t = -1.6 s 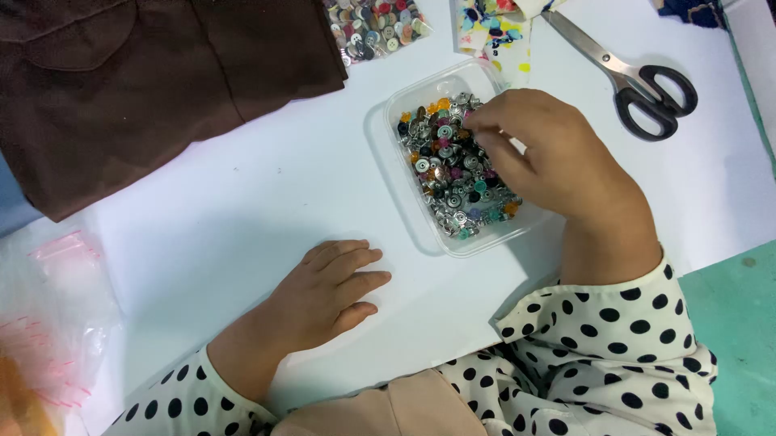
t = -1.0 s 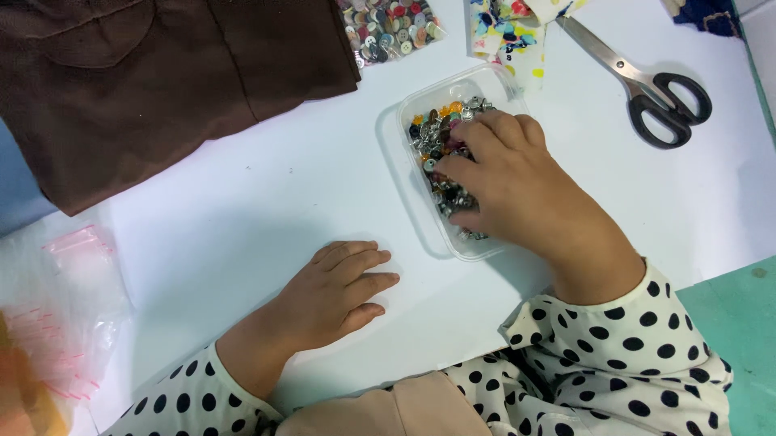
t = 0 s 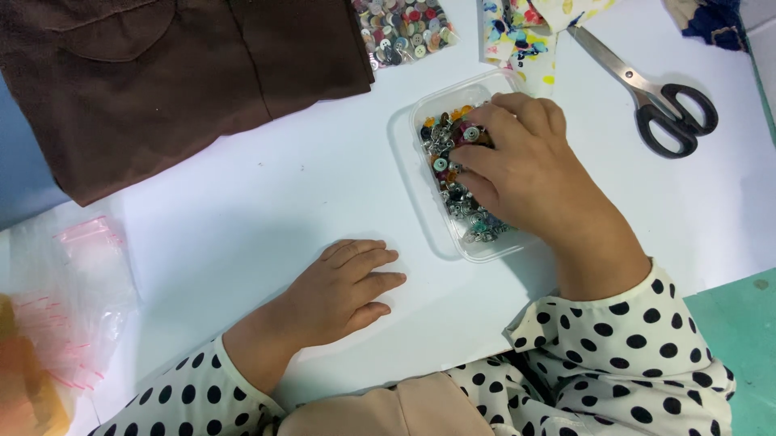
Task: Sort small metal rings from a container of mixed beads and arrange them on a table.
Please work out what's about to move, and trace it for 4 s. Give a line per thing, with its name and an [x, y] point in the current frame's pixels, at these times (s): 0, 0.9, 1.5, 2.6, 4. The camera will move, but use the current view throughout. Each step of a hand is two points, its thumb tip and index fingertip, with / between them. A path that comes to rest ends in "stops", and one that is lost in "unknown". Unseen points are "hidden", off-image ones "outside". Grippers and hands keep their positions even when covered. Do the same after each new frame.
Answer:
clear plastic container of mixed beads: [478, 166] [478, 166] [478, 166] [482, 166] [497, 188]
left hand: [389, 307]/[399, 279] [387, 308]/[398, 280] [505, 219]/[527, 193] [516, 225]/[538, 206] [446, 131]/[445, 124]
right hand: [460, 171]/[458, 155] [541, 108]/[515, 108] [548, 99]/[542, 87] [522, 115]/[533, 88] [525, 110]/[520, 97]

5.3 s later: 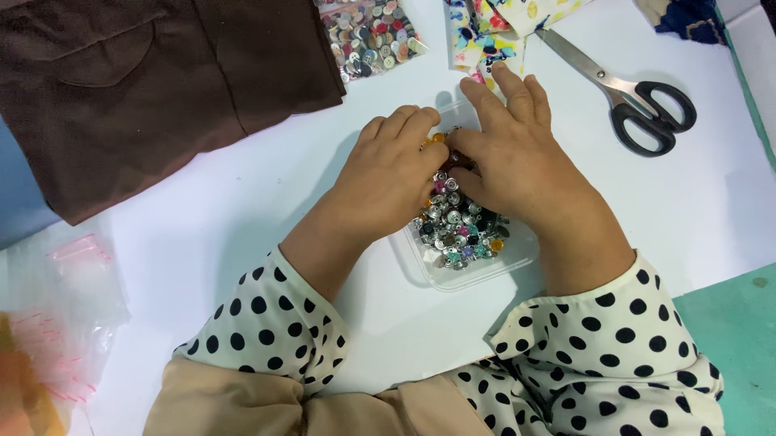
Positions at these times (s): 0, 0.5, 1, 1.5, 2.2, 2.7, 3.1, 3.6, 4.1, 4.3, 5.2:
left hand: [424, 181]/[434, 161] [419, 165]/[426, 167] [411, 145]/[427, 129] [410, 148]/[420, 134] [420, 197]/[425, 210] [416, 196]/[425, 211] [440, 213]/[430, 213] [426, 200]/[432, 212] [422, 202]/[425, 217] [427, 200]/[426, 210] [315, 279]/[309, 284]
right hand: [452, 169]/[456, 147] [449, 167]/[449, 145] [488, 140]/[476, 123] [458, 229]/[454, 206] [474, 163]/[467, 165] [457, 179]/[470, 189] [457, 181]/[467, 185] [464, 176]/[473, 184] [457, 178]/[472, 180] [460, 176]/[471, 178] [349, 311]/[353, 309]

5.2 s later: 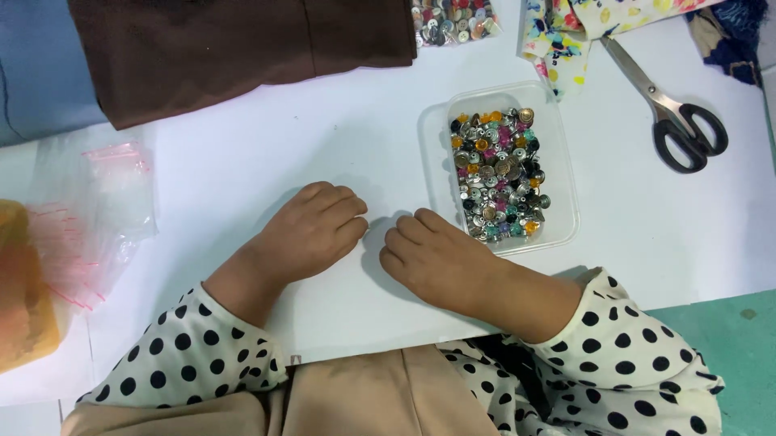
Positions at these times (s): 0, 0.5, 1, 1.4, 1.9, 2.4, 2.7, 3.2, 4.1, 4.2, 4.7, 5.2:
left hand: [366, 220]/[358, 224] [377, 236]/[370, 234] [459, 172]/[454, 165] [462, 156]/[451, 159] [439, 166]/[427, 178] [357, 227]/[347, 231] [359, 234]/[348, 237] [361, 240]/[351, 247] [427, 208]/[413, 219] [464, 181]/[455, 188] [467, 147]/[471, 166] [449, 164]/[449, 180]
right hand: [392, 256]/[396, 255] [486, 161]/[487, 159] [485, 176]/[490, 164] [487, 172]/[488, 166] [484, 169]/[498, 174] [367, 282]/[375, 284] [370, 266]/[380, 268] [418, 235]/[422, 237] [492, 212]/[500, 214] [500, 191]/[506, 193] [544, 145]/[552, 143] [517, 151]/[524, 151]

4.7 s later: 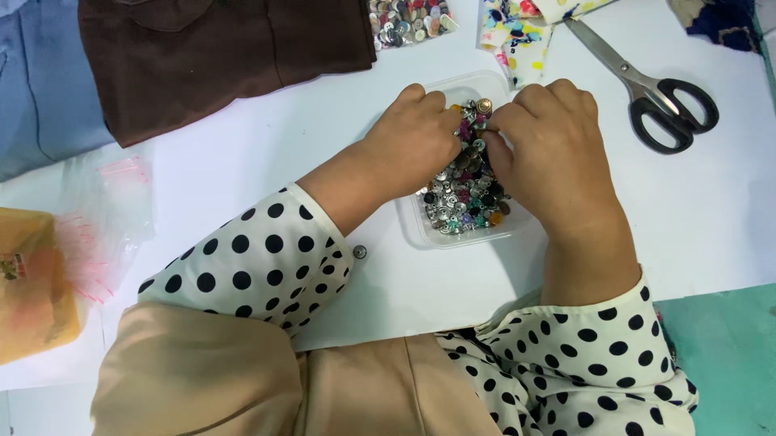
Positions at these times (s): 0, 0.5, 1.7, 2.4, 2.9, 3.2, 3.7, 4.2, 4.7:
small silver metal ring: hidden hidden hidden hidden hidden [491, 121] [492, 116] [465, 129] [273, 270]
left hand: [428, 140]/[432, 159] [395, 157]/[396, 172] [312, 216]/[312, 214] [315, 213]/[317, 217] [321, 218]/[331, 212] [403, 179]/[401, 173] [454, 140]/[460, 146] [363, 163]/[362, 182] [288, 214]/[297, 211]
right hand: [491, 132]/[498, 130] [457, 139]/[459, 138] [408, 163]/[408, 167] [461, 157]/[452, 145] [466, 156]/[457, 149] [488, 115]/[487, 113] [497, 111]/[494, 108] [463, 126]/[463, 129] [249, 272]/[247, 272]

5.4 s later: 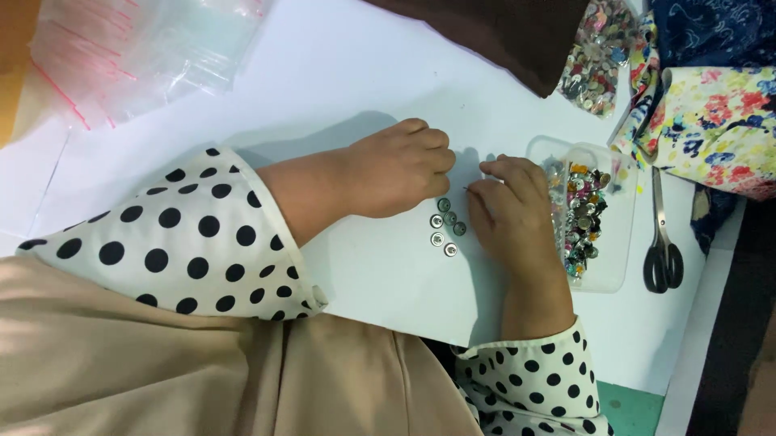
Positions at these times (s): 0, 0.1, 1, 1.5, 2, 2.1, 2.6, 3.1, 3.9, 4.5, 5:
clear plastic container of mixed beads: [592, 218] [592, 218] [592, 218] [592, 218] [592, 218] [592, 218] [592, 218] [592, 218] [577, 213] [558, 213] [563, 238]
small silver metal ring: [436, 239] [436, 239] [436, 239] [436, 239] [428, 220] [429, 221] [422, 211] stops
small silver metal ring: [450, 249] [450, 249] [450, 249] [462, 230] stops
small silver metal ring: [436, 220] [436, 220] [436, 220] [436, 220] [433, 205] stops
small silver metal ring: [467, 189] [466, 190] [458, 204] stops
left hand: [431, 179]/[427, 185] [433, 181]/[430, 187] [419, 233]/[446, 168] [433, 256]/[461, 185] [431, 235]/[459, 171] [428, 237]/[458, 173] [429, 224]/[450, 178] [427, 228]/[450, 180] [423, 231]/[454, 181] [456, 276]/[507, 239] [459, 289]/[499, 265]
right hand: [475, 181]/[476, 186] [467, 189]/[468, 189] [492, 198]/[478, 185] [463, 235]/[471, 185] [487, 211]/[474, 186] [489, 210]/[472, 187] [487, 213]/[469, 188] [509, 204]/[494, 197] [529, 223]/[529, 210] [615, 195]/[627, 168] [567, 219]/[574, 210]

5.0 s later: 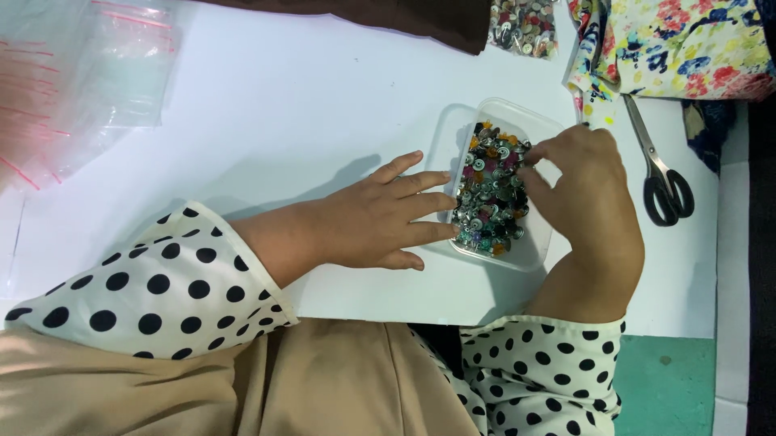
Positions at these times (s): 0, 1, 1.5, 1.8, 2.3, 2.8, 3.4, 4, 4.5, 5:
clear plastic container of mixed beads: [507, 185] [506, 167] stops
small silver metal ring: hidden hidden [391, 169] [374, 185] [357, 185] [357, 186] [356, 186] [356, 186] [356, 186] hidden
small silver metal ring: hidden hidden [424, 217] [348, 267] [397, 207] [389, 205] stops
left hand: [423, 264]/[453, 230] [501, 144]/[488, 158] [385, 169]/[387, 166] [365, 185]/[370, 183] [353, 182]/[356, 184] [355, 186]/[354, 179] [359, 207]/[371, 160] [353, 210]/[371, 162] [362, 218]/[381, 167] [388, 221]/[399, 168]
right hand: [522, 168]/[526, 158] [525, 168]/[529, 160] [424, 220]/[435, 221] [350, 270]/[356, 266] [401, 206]/[402, 204] [393, 213]/[397, 212] [426, 176]/[411, 171] [440, 191]/[422, 194] [424, 192]/[393, 174] [419, 212]/[405, 171]

